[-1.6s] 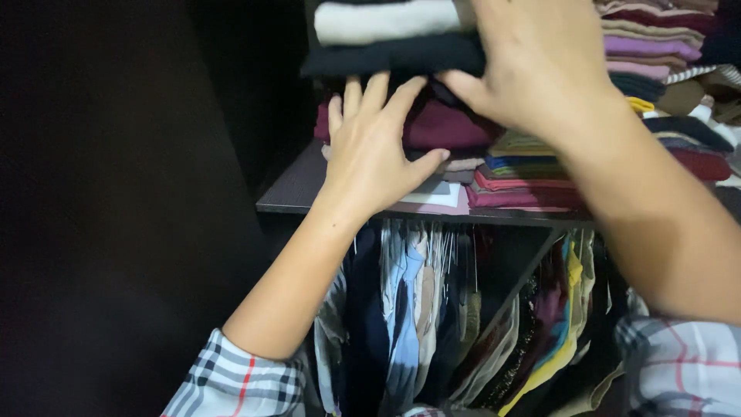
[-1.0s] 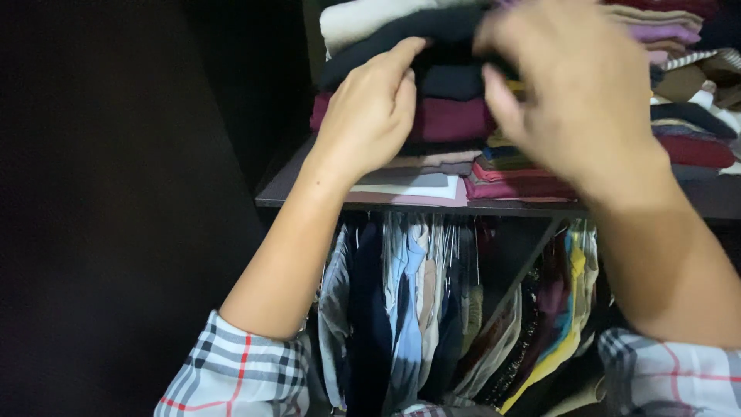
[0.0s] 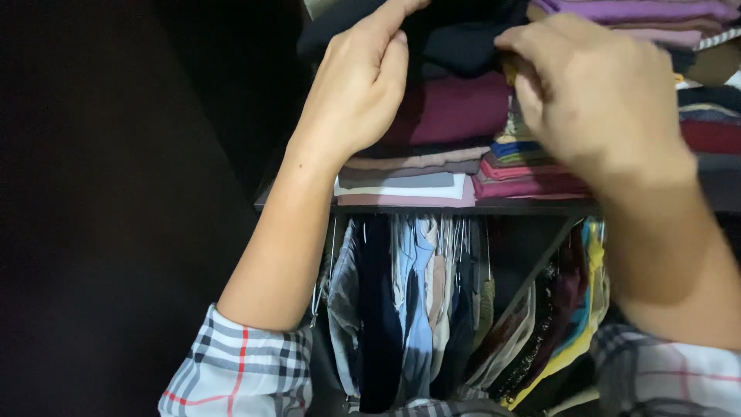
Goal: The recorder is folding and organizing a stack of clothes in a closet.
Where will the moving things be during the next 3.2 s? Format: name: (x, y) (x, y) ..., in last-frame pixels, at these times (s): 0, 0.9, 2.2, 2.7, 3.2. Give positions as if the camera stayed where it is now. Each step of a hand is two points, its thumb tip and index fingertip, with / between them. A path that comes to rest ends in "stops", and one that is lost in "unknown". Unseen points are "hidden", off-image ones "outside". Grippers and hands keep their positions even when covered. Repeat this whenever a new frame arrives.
stack of folded black and white clothes: (434, 21) (445, 31) (399, 26) (412, 27) (365, 20)
left hand: (398, 30)/outside (404, 58)/(435, 16) unknown
right hand: (515, 72)/(505, 47) (525, 77)/(550, 37) (429, 34)/(443, 23) (409, 89)/(428, 51) (403, 37)/(384, 6)

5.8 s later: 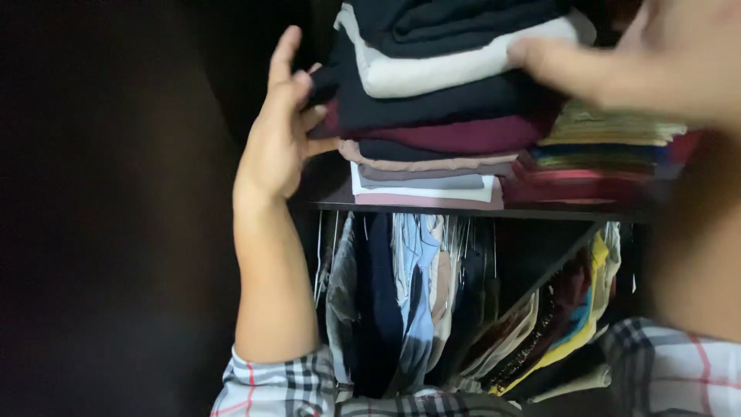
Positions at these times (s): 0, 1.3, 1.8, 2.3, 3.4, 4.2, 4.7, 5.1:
stack of folded black and white clothes: (440, 60) (425, 60) (417, 75) (412, 71) (479, 62) hidden hidden hidden
left hand: (307, 86)/(296, 33) (364, 83)/(339, 20) (383, 128)/(373, 37) (381, 84)/(368, 30) (414, 175)/(361, 108) outside outside unknown
right hand: (519, 78)/(546, 8) (482, 134)/(454, 3) (501, 118)/(457, 27) unknown

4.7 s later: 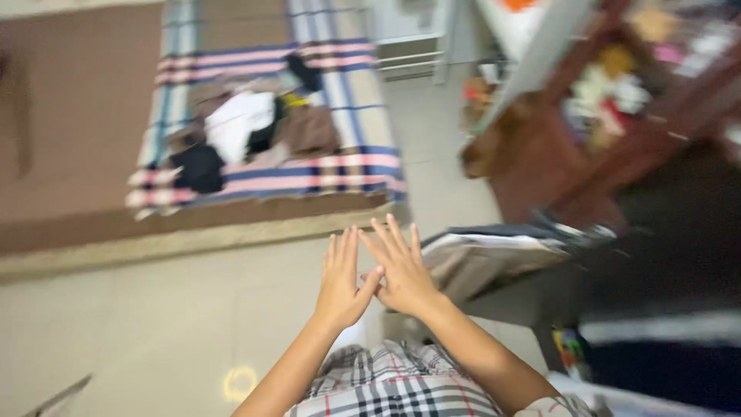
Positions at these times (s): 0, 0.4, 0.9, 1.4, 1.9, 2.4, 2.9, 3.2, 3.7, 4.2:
loose black garment: (199, 168) (199, 168) (199, 168) (197, 168) (198, 171) (130, 73) (51, 60) (71, 71) (108, 63) (61, 46)
left hand: (380, 270)/(353, 228) (275, 224)/(247, 195) (226, 175)/(211, 163) (190, 175)/(188, 169) (187, 162)/(185, 169) (109, 63)/(118, 58) (42, 30)/(54, 26) (63, 75)/(76, 67) (53, 82)/(50, 80) outside
right hand: (368, 278)/(363, 230) (275, 230)/(252, 194) (239, 147)/(223, 123) (198, 161)/(205, 145) (197, 160)/(214, 149) (168, 89)/(181, 73) (57, 54)/(69, 38) (70, 29)/(73, 25) outside (136, 34)/(135, 44)

